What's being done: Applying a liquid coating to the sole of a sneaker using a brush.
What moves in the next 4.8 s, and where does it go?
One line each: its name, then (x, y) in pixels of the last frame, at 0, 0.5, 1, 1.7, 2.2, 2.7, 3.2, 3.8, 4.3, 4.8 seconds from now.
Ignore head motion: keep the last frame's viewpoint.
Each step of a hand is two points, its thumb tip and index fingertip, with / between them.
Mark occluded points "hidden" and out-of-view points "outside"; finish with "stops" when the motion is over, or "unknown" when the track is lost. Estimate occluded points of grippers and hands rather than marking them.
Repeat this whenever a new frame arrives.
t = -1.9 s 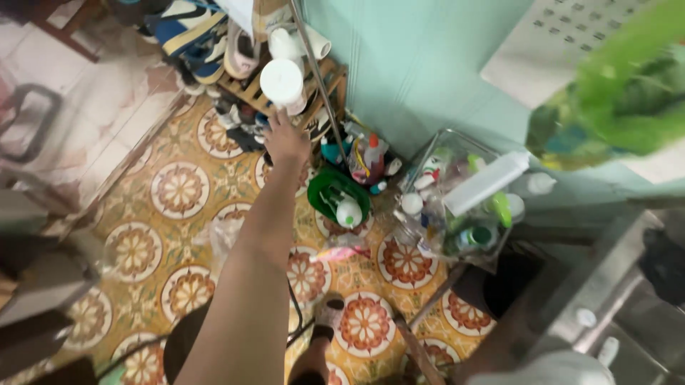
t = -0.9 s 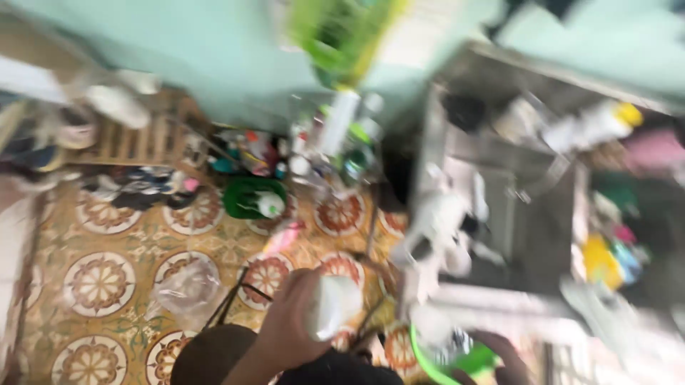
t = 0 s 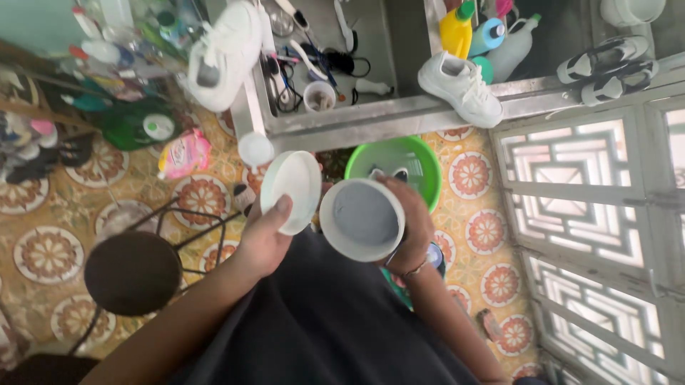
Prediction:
white plastic jar: (362, 219) (364, 217) (291, 178) (219, 161) (208, 166) (260, 148) (264, 144) (259, 149) stops
white round jar lid: (291, 192) (317, 206) (258, 174) (218, 157) (198, 154) (196, 147) (208, 161) (211, 155) stops
thin blue paintbrush: hidden (417, 237) (333, 197) (260, 184) (247, 186) (282, 161) (287, 154) (282, 159) stops
left hand: (285, 199)/(304, 163) (293, 188)/(323, 165) (232, 151)/(270, 136) (199, 129)/(236, 118) (180, 130)/(221, 117) (169, 131)/(202, 118) (194, 146)/(211, 139) (198, 139)/(215, 130) stops
right hand: (356, 225)/(388, 186) (368, 229)/(361, 185) (303, 185)/(285, 150) (226, 176)/(212, 132) (233, 177)/(198, 139) (263, 170)/(263, 121) (277, 158)/(261, 130) (269, 162)/(256, 134) stops

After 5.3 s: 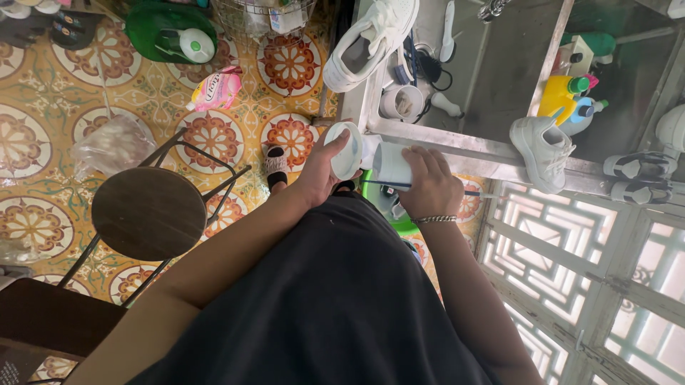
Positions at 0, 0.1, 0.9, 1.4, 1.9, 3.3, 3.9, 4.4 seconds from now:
white plastic jar: (394, 164) (395, 164) (434, 178) (468, 204) (514, 213) (670, 239) outside outside
white round jar lid: (342, 150) (344, 149) (386, 148) (420, 165) (615, 227) outside outside outside
thin blue paintbrush: (422, 188) (421, 189) (464, 213) (490, 227) hidden hidden (674, 243) outside
left hand: (343, 133)/(352, 122) (342, 133)/(351, 122) (392, 160)/(389, 120) (406, 189)/(418, 137) (522, 236)/(550, 160) (618, 237)/(660, 167) outside outside
right hand: (398, 182)/(405, 154) (399, 182)/(408, 155) (409, 198)/(439, 167) (428, 220)/(457, 189) (446, 214)/(496, 173) (532, 239)/(584, 173) (588, 250)/(671, 185) (592, 263)/(666, 201)

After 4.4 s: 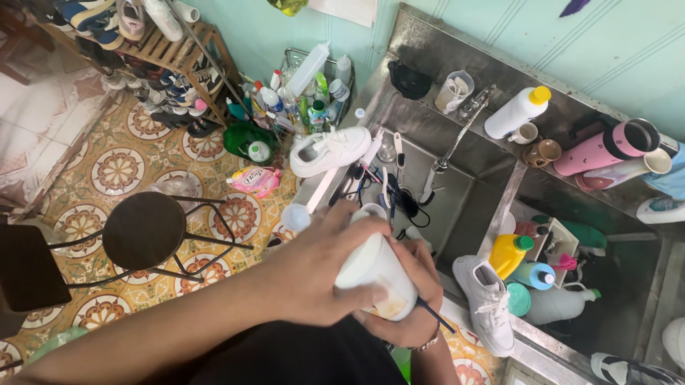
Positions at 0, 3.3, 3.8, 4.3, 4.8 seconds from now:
white plastic jar: (385, 282) (171, 8) hidden hidden hidden
white round jar lid: (360, 260) outside hidden hidden hidden
small translucent plastic cup: (295, 218) (295, 218) (303, 222) (322, 236) (318, 259)
thin blue paintbrush: (433, 314) (313, 124) (370, 227) (423, 277) (344, 293)
left hand: (378, 303)/(386, 230) (215, 98)/(211, 87) (281, 219)/(304, 189) (327, 254)/(329, 216) (315, 278)/(315, 224)
right hand: (359, 308)/(389, 237) (314, 105)/(336, 128) (383, 222)/(377, 226) (419, 273)/(430, 278) (332, 274)/(340, 277)

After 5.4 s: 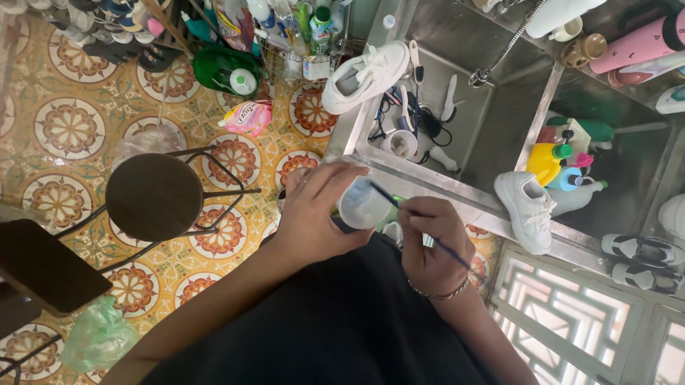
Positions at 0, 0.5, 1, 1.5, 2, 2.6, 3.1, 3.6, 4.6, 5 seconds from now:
small translucent plastic cup: (364, 202) (318, 189) (289, 179) (281, 166) (280, 163) (279, 176) stops
thin blue paintbrush: (424, 229) (381, 234) (352, 231) (339, 220) (350, 218) (344, 241) (334, 234) (337, 230) (331, 239) (337, 253)
left hand: (367, 232)/(363, 171) (334, 221)/(330, 157) (317, 212)/(311, 152) (309, 204)/(303, 141) (307, 200)/(300, 139) (307, 209)/(304, 147) (305, 212)/(301, 151) stops
right hand: (396, 219)/(411, 223) (360, 209)/(370, 214) (344, 209)/(351, 213) (329, 200)/(336, 202) (332, 197)/(338, 200) (330, 208)/(336, 212) (327, 214)/(332, 216) (329, 213)/(336, 216) (321, 219)/(323, 222) (314, 224)/(321, 229)

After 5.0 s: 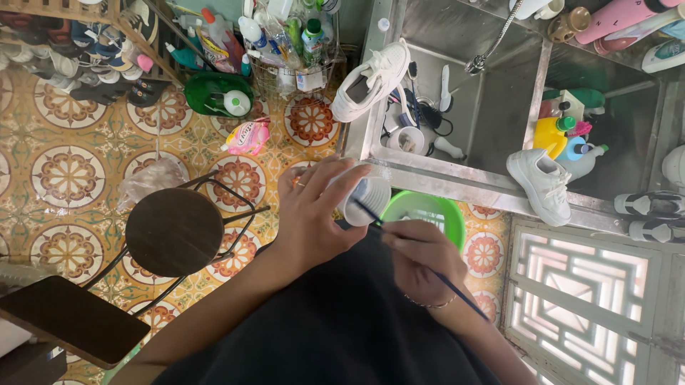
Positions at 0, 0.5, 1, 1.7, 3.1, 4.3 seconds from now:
thin blue paintbrush: (418, 258) (414, 259) (421, 244) (420, 233) (421, 255) (431, 246)
right hand: (385, 233)/(401, 237) (390, 239)/(404, 243) (395, 227)/(407, 230) (397, 222)/(408, 224) (408, 239)/(429, 243) (405, 224)/(423, 226)

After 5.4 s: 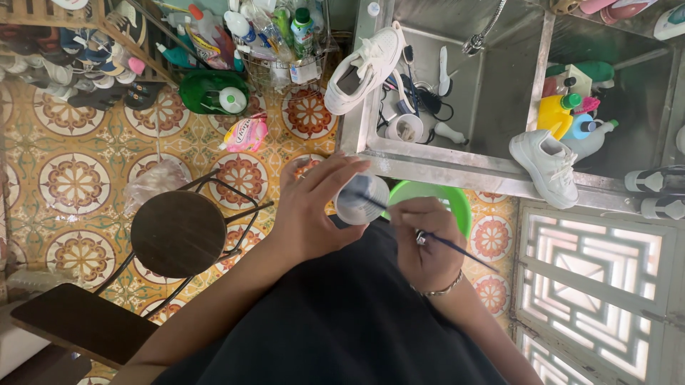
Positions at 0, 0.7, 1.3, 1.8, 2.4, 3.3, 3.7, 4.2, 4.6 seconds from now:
small translucent plastic cup: (362, 198) (357, 199) (357, 206) (366, 208) (367, 202) (380, 191) (395, 190) (423, 194) (441, 193)
thin blue paintbrush: (424, 232) (413, 238) (418, 247) (422, 251) (428, 251) (435, 234) (453, 225) (486, 222) (510, 217)
left hand: (361, 226)/(364, 166) (355, 229)/(357, 169) (354, 226)/(359, 172) (359, 228)/(371, 176) (362, 223)/(374, 170) (374, 216)/(384, 158) (392, 215)/(399, 155) (422, 223)/(430, 161) (441, 222)/(446, 162)
right hand: (395, 217)/(407, 221) (392, 221)/(400, 228) (393, 229)/(403, 240) (396, 239)/(408, 248) (409, 234)/(423, 244) (416, 215)/(431, 222) (431, 215)/(453, 221) (461, 213)/(481, 218) (477, 206)/(493, 211)

